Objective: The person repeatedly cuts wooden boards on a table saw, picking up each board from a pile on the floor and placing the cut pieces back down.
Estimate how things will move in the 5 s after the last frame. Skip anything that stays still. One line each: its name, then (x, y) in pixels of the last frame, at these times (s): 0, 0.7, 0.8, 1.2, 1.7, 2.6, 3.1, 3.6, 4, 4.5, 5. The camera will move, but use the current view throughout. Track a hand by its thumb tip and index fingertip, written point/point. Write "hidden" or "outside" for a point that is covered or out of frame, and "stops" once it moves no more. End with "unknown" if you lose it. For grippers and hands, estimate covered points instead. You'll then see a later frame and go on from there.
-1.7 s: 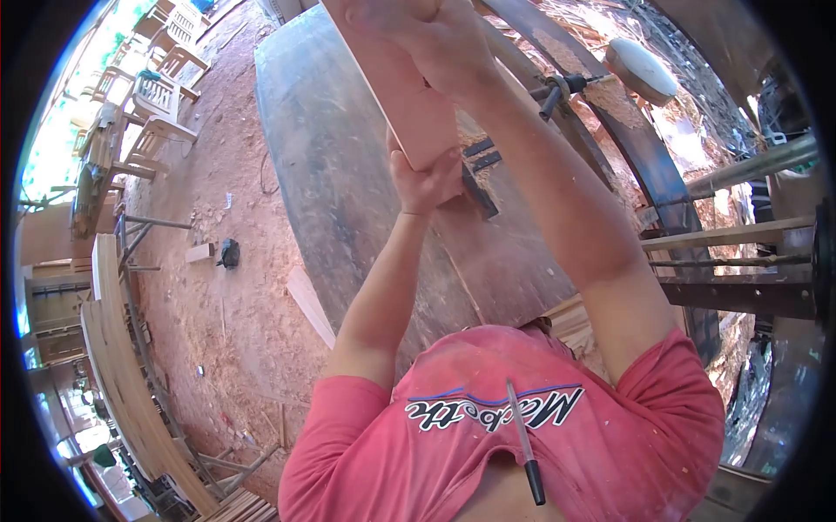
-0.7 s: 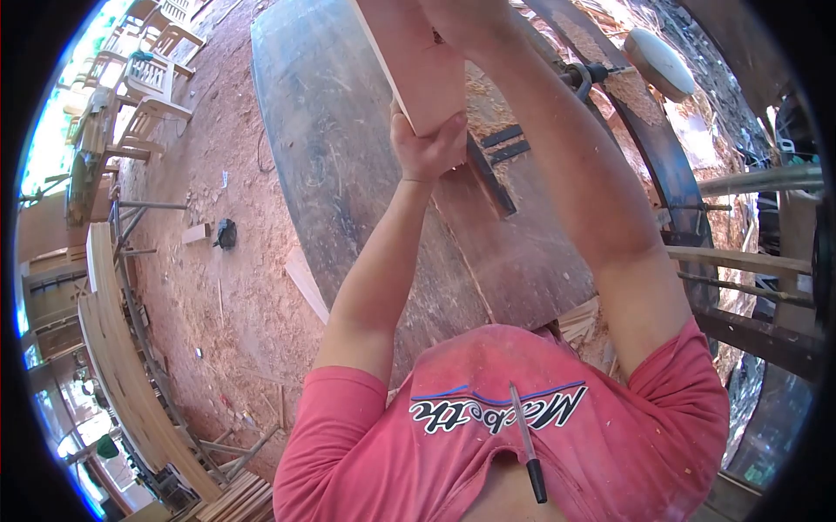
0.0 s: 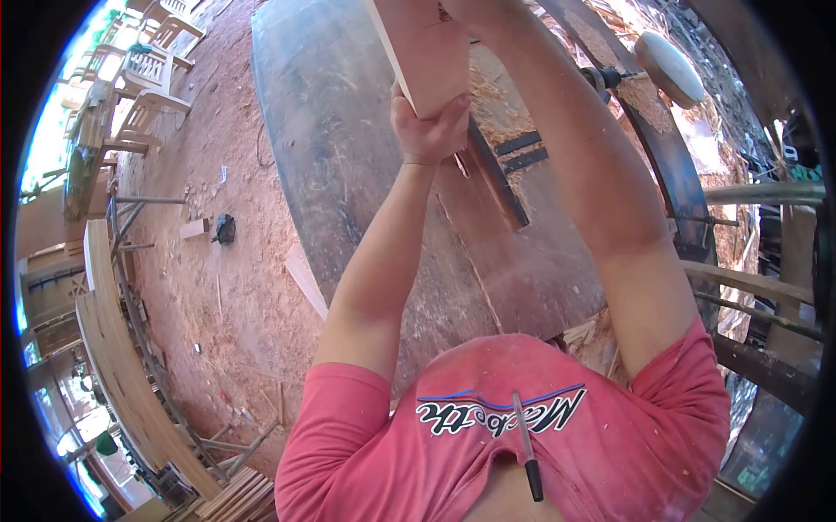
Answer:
long pale wooden board with mortise slots: (418, 26) outside outside outside outside (59, 169) (239, 430) (251, 520) hidden hidden hidden
left hand: (468, 101)/(431, 77) (454, 81)/(413, 56) (450, 77)/(409, 54) (434, 53)/(402, 44) (407, 22)/(383, 17) (333, 329)/(313, 311) outside outside unknown
right hand: outside outside outside outside outside (163, 335)/(172, 294) (211, 415)/(205, 402) outside/(260, 502) unknown

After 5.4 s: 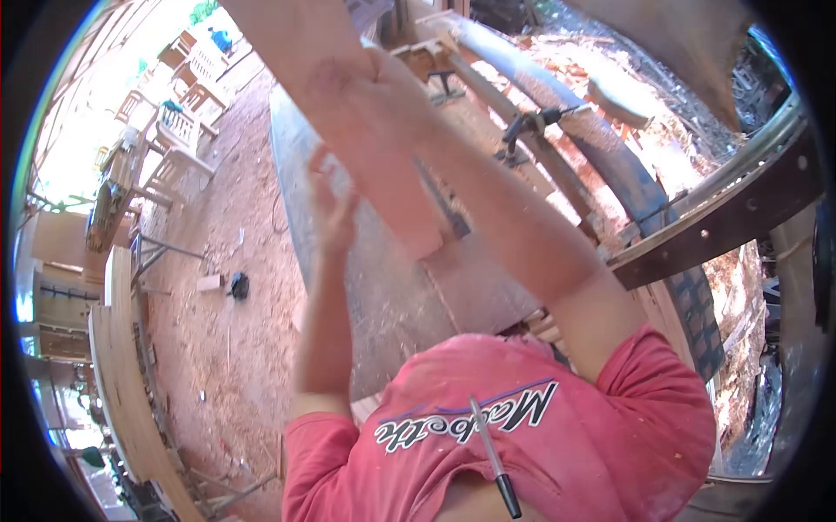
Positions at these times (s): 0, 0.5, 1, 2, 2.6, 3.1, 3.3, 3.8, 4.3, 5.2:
long pale wooden board with mortise slots: (313, 59) (349, 76) (361, 94) (365, 106) (362, 99) (360, 96) (358, 83) (352, 48) (340, 37) (223, 47)
left hand: (356, 184)/(332, 148) (427, 182)/(405, 166) (426, 181)/(410, 169) (412, 157)/(395, 148) (407, 146)/(384, 136) (401, 139)/(382, 131) (398, 135)/(376, 124) (393, 125)/(373, 117) (382, 108)/(366, 104) (319, 148)/(315, 143)
right hand: (321, 80)/(326, 80) (338, 78)/(345, 74) (346, 88)/(347, 80) (335, 74)/(338, 61) (328, 64)/(331, 54) (328, 60)/(330, 49) (331, 60)/(332, 50) (334, 52)/(338, 49) (325, 42)/(327, 39) (248, 89)/(268, 83)

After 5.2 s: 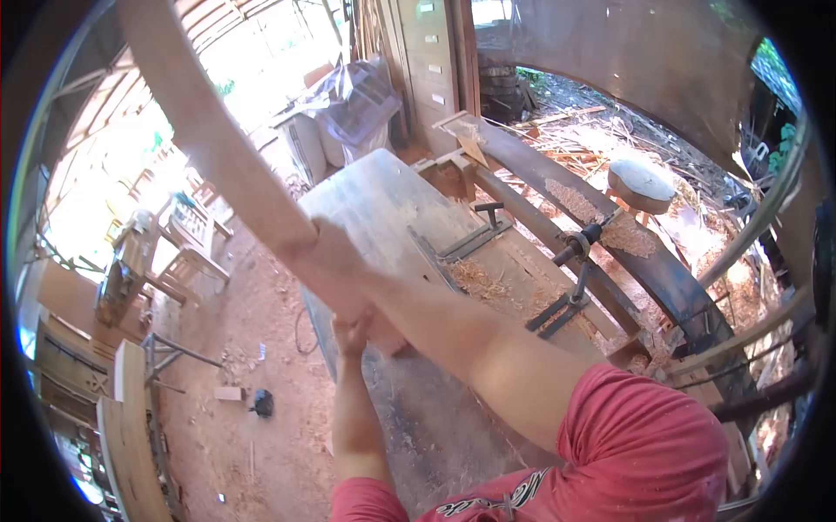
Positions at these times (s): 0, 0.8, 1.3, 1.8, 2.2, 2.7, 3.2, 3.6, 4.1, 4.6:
long pale wooden board with mortise slots: (242, 176) (109, 419) (161, 518) outside outside outside hidden hidden outside outside
right hand: (284, 249)/(305, 235) outside/(314, 512) outside outside outside outside outside outside outside outside

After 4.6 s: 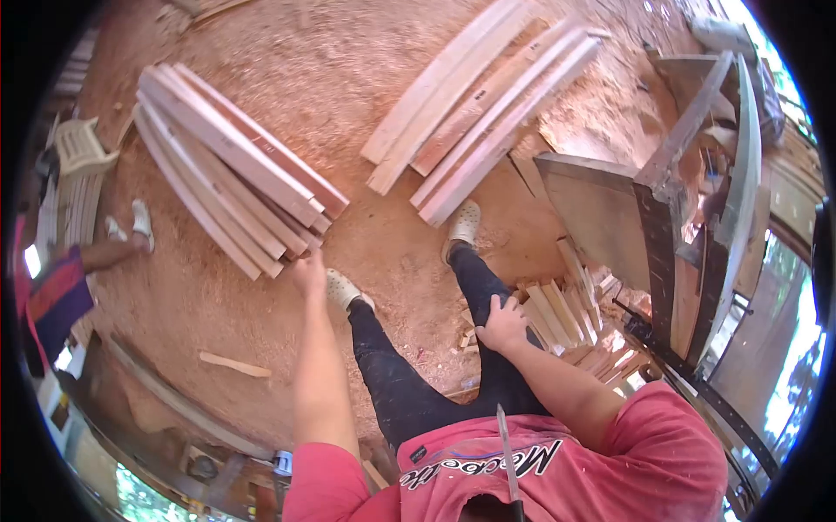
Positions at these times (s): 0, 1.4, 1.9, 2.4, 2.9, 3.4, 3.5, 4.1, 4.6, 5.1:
long mortised wooden board with an orange streak: (512, 130) (475, 206) (412, 244) (622, 99) (717, 173) hidden hidden (805, 269) (812, 283) hidden
left hand: (312, 247)/(310, 255) (412, 310)/(408, 306) (329, 396)/(309, 362) (341, 428)/(313, 392) (473, 431)/(462, 403) (713, 250)/(721, 220) (714, 215)/(718, 178) (767, 233)/(769, 218) (737, 309)/(736, 297) (759, 275)/(755, 261)
right hand: (482, 330)/(501, 301) (535, 193)/(499, 188) (427, 297)/(397, 289) (744, 417)/(738, 398) (777, 391)/(785, 354) unknown

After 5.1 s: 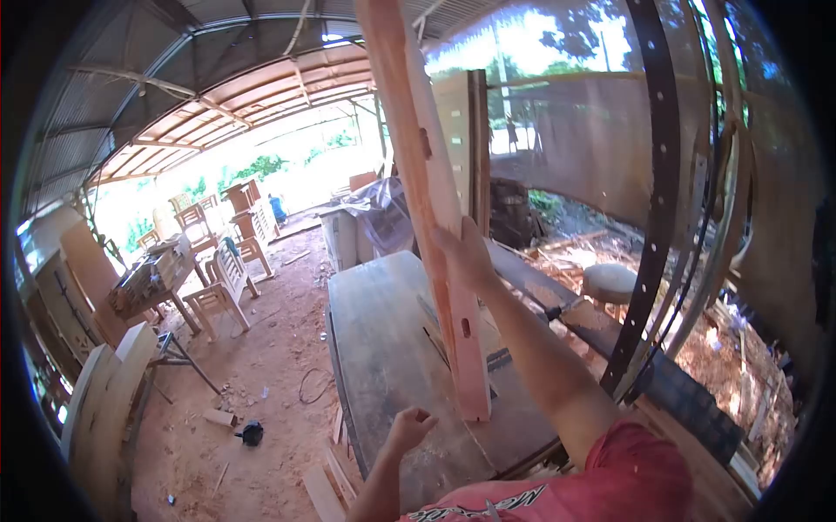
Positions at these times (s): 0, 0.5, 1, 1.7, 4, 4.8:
long mortised wooden board with an orange streak: (434, 209) (421, 241) (437, 277) (443, 293) (431, 296) (419, 263)
left hand: (436, 418)/(429, 417) (447, 399)/(441, 395) (464, 355)/(459, 361) (467, 354)/(458, 369) (449, 323)/(433, 319) (440, 312)/(426, 308)
right hand: (438, 229)/(447, 222) (425, 230)/(420, 229) (423, 214)/(414, 216) (430, 253)/(426, 255) (417, 245)/(414, 243) (408, 239)/(408, 241)

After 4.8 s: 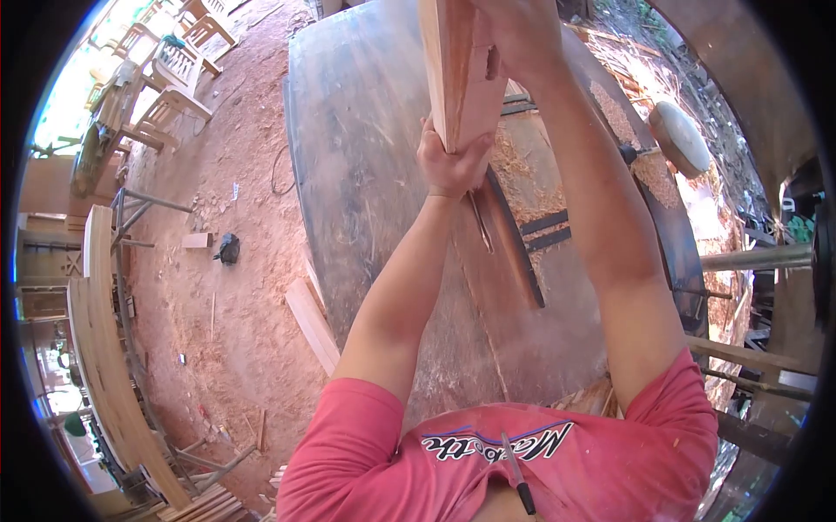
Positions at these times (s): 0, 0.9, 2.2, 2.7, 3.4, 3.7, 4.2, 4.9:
long mortised wooden board with an orange streak: (464, 33) outside (281, 517) (299, 508) (247, 495) outside (308, 470) (521, 142)
left hand: (489, 136)/(457, 115) (422, 68)/(407, 66) outside outside unknown
right hand: outside outside (250, 477)/(242, 451) outside (490, 351)/(496, 319) (563, 350)/(545, 335) (383, 512)/(386, 342) (616, 135)/(572, 57)

